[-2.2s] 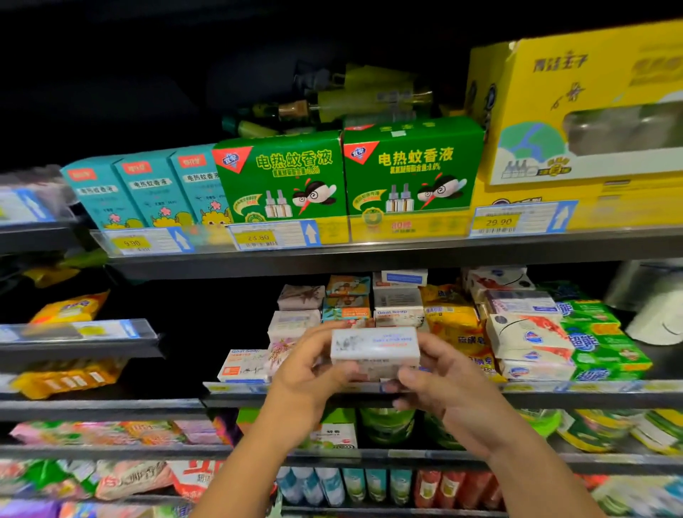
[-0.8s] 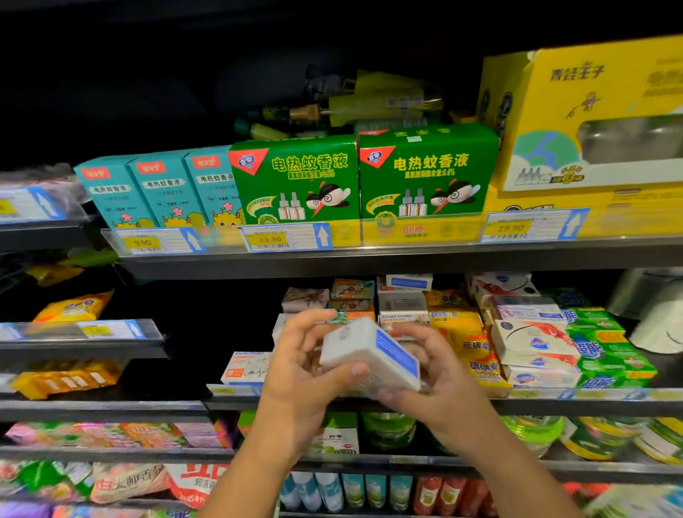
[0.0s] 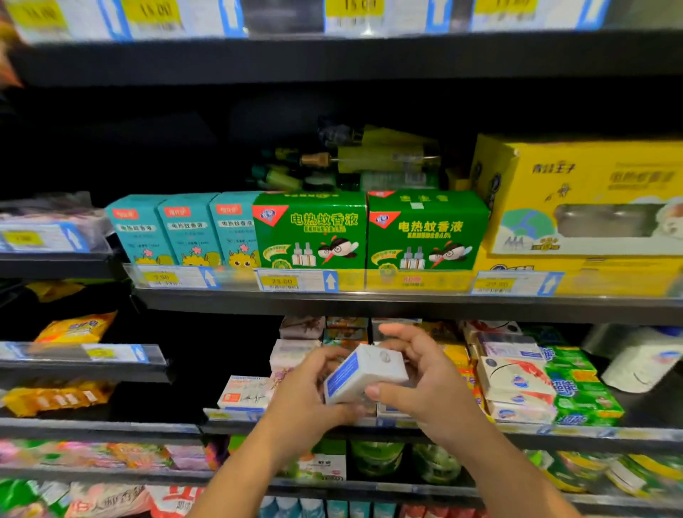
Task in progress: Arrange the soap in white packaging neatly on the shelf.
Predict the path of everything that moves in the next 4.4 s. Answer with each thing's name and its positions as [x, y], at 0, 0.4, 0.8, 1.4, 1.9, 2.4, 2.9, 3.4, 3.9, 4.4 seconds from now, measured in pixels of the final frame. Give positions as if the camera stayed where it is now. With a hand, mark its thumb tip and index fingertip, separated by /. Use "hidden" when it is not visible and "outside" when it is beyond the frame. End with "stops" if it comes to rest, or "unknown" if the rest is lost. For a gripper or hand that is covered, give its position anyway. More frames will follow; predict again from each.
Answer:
white Goat Soap box: [365, 374] [333, 380] [313, 361] [266, 361] [257, 366] [251, 366] [245, 366] stops
white Goat Soap box: [401, 311] [401, 311] [401, 311] [401, 311] [401, 311] [401, 311] [401, 311] [399, 310] [369, 356] [322, 391]
left hand: [372, 411]/[354, 354] [320, 362]/[317, 357] [298, 353]/[296, 345] [252, 378]/[259, 344] [242, 362]/[256, 345] [266, 358]/[272, 347] [330, 374]/[321, 335] [330, 374]/[320, 340] [335, 373]/[321, 331] [313, 401]/[309, 368]
right hand: [368, 396]/[381, 334] [348, 375]/[349, 370] [339, 339]/[334, 346] [297, 360]/[297, 335] [280, 376]/[297, 347] [288, 377]/[304, 346] [383, 342]/[404, 313] [399, 329]/[411, 312] [369, 379]/[382, 353] [331, 408]/[342, 379]

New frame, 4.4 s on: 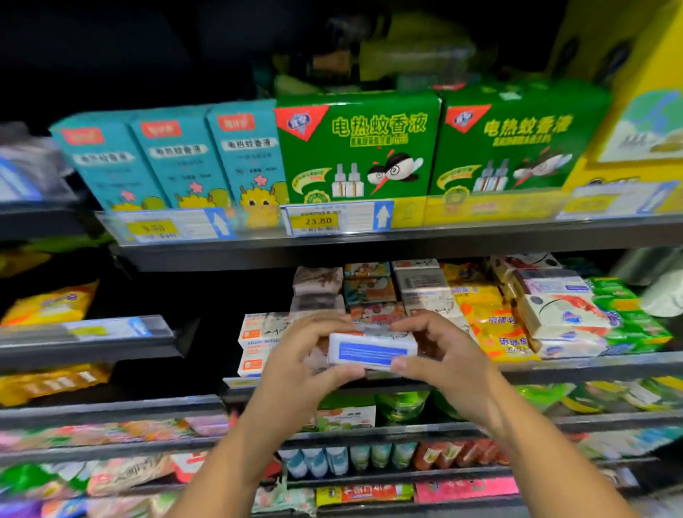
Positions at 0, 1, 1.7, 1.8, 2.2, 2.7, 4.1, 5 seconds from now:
white Goat Soap box: [371, 349] [351, 338] [345, 332] [347, 331] [332, 352] [344, 347] [288, 337] [262, 297]
left hand: [366, 363]/[356, 326] [330, 332]/[321, 311] [332, 343]/[330, 317] [331, 339]/[323, 312] [342, 353]/[317, 303] [345, 384]/[325, 334] [285, 357]/[278, 328] [266, 309]/[272, 301]
right hand: [385, 368]/[390, 334] [361, 341]/[360, 316] [362, 357]/[362, 321] [357, 358]/[367, 315] [326, 397]/[343, 334] [341, 356]/[356, 304] [320, 316]/[312, 292] [305, 313]/[310, 294]

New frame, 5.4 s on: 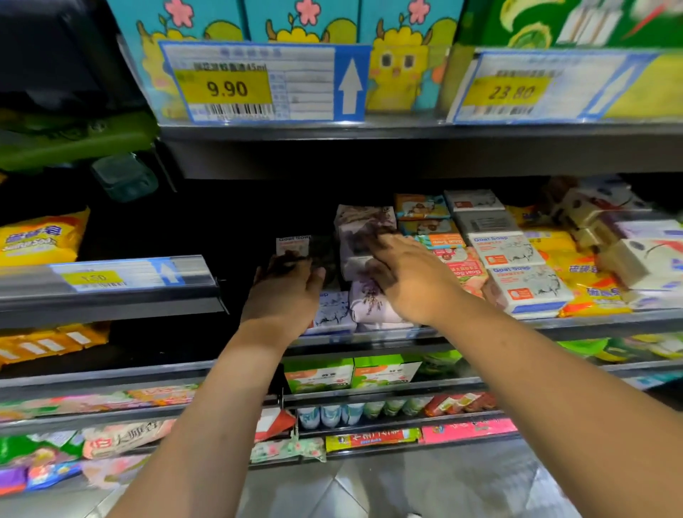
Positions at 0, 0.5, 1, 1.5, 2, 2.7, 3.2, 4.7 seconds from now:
white Goat Soap box: [473, 201] [473, 201] [477, 202] [479, 202] [504, 192] [682, 328] outside outside
left hand: [316, 268]/[309, 260] [418, 244]/[398, 211] [446, 259]/[405, 221] [455, 273]/[402, 226] [448, 273]/[409, 218] [629, 363]/outside outside outside
right hand: [366, 259]/[363, 253] [501, 222]/[511, 231] [486, 234]/[479, 178] [486, 233]/[471, 178] [501, 206]/[498, 179] outside/[662, 292] outside outside

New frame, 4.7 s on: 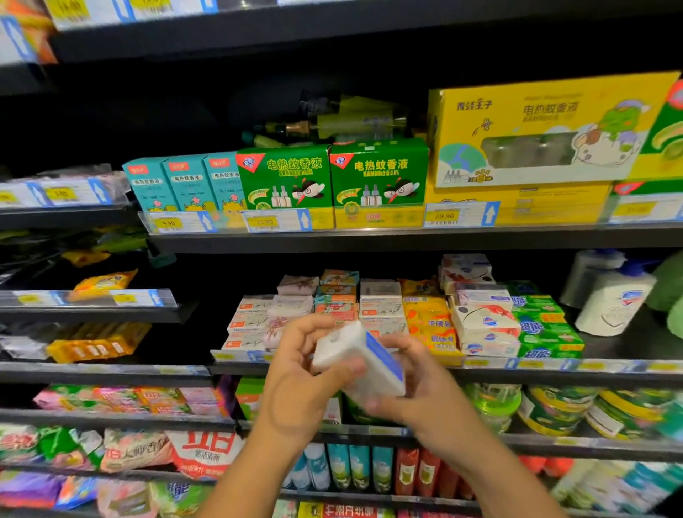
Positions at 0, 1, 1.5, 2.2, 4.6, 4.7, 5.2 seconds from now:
white Goat Soap box: [360, 362] [385, 372] [348, 410] [306, 312] [264, 287] stops
left hand: [360, 369]/[336, 325] [378, 396]/[349, 347] [324, 376]/[337, 399] [289, 323]/[278, 308] [256, 322]/[260, 323] unknown
right hand: [362, 406]/[374, 345] [414, 374]/[415, 331] [365, 381]/[368, 408] [311, 332]/[322, 312] [303, 280]/[308, 280] [326, 287]/[330, 284] [365, 318]/[390, 274]

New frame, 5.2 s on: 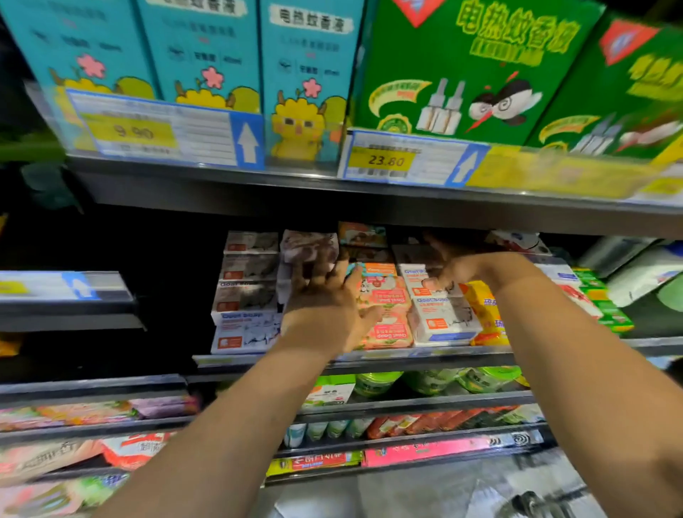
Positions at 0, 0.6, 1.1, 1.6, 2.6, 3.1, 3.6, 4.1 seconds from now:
white Goat Soap box: [414, 254] [421, 252] [429, 252] [526, 346] outside [647, 470] [590, 451] [514, 442]
left hand: [378, 299]/[357, 258] [382, 306]/[362, 260] [381, 304]/[363, 261] [454, 364]/[506, 315] [660, 456]/[651, 390] outside/[605, 440] [570, 473]/[544, 433] [559, 465]/[524, 384]
right hand: [416, 298]/[424, 234] [424, 287]/[429, 253] [436, 267]/[443, 257] [543, 348]/[528, 332] outside/[658, 395] [639, 430]/[622, 425] [615, 480]/[577, 426] [482, 498]/[473, 399]

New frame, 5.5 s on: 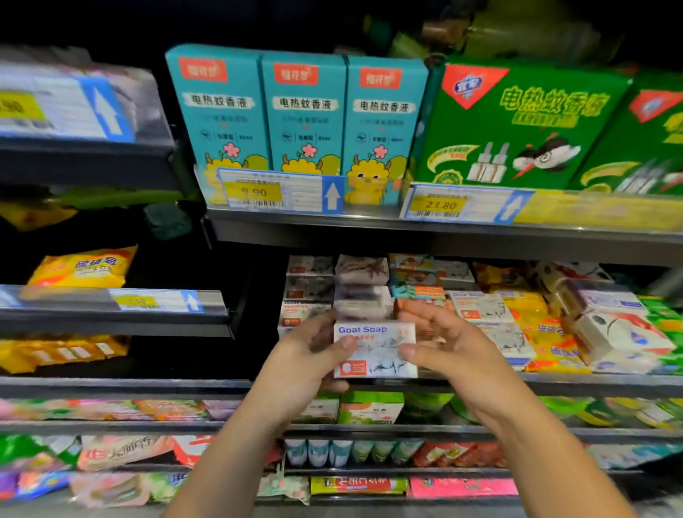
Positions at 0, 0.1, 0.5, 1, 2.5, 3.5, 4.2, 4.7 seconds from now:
white Goat Soap box: [375, 349] [377, 336] [379, 322] [346, 271] [311, 271] stops
white Goat Soap box: [480, 308] [480, 308] [480, 308] [480, 308] hidden [476, 305] [517, 311] [569, 374]
left hand: [355, 337]/[350, 318] [356, 342]/[350, 299] [343, 338]/[343, 291] [338, 340]/[310, 308] [353, 345]/[313, 317] [424, 341]/[397, 314] [431, 320]/[413, 289] [547, 398]/[579, 354]
right hand: [396, 349]/[397, 310] [415, 322]/[397, 312] [388, 345]/[393, 307] [342, 285]/[359, 281] [416, 287]/[424, 286] [494, 338]/[483, 284] [514, 315]/[530, 292] [593, 351]/[579, 343]

